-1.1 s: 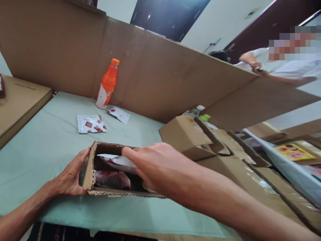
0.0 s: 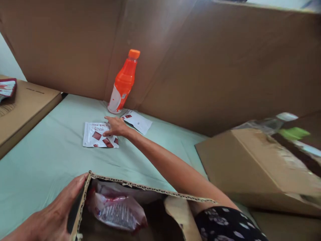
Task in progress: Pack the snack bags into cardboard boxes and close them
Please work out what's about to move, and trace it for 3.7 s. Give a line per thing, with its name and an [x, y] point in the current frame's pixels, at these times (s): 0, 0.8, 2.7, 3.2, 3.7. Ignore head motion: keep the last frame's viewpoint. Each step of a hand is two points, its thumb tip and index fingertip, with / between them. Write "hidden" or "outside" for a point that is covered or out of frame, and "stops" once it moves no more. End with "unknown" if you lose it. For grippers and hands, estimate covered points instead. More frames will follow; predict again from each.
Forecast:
narrow cardboard box: [138, 211] [139, 221] hidden outside outside
white snack bag with red squares: [101, 135] outside hidden [143, 238] outside
white snack bag with red squares: [137, 121] [137, 121] [141, 117] outside outside
left hand: outside/[83, 180] [84, 234]/[85, 180] unknown
right hand: [104, 136]/[103, 122] outside [131, 125]/[131, 124] outside unknown

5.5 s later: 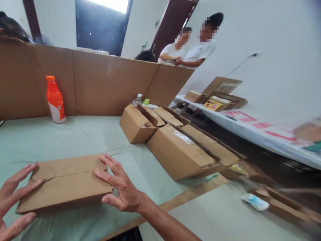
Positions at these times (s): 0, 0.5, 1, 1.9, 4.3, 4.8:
narrow cardboard box: [68, 184] [87, 178] [107, 160] [154, 153] [163, 151] [163, 151]
right hand: [97, 203]/[93, 172] [108, 173]/[101, 160] [134, 152]/[130, 141] [177, 174]/[176, 167] [75, 154]/[77, 148] [159, 175]/[156, 161]

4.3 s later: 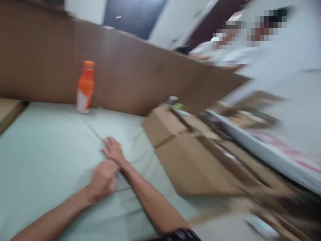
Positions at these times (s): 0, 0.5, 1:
narrow cardboard box: [196, 164] [196, 164] [170, 170]
right hand: [101, 146]/[102, 140] [216, 193]/[215, 177] [219, 198]/[208, 196]

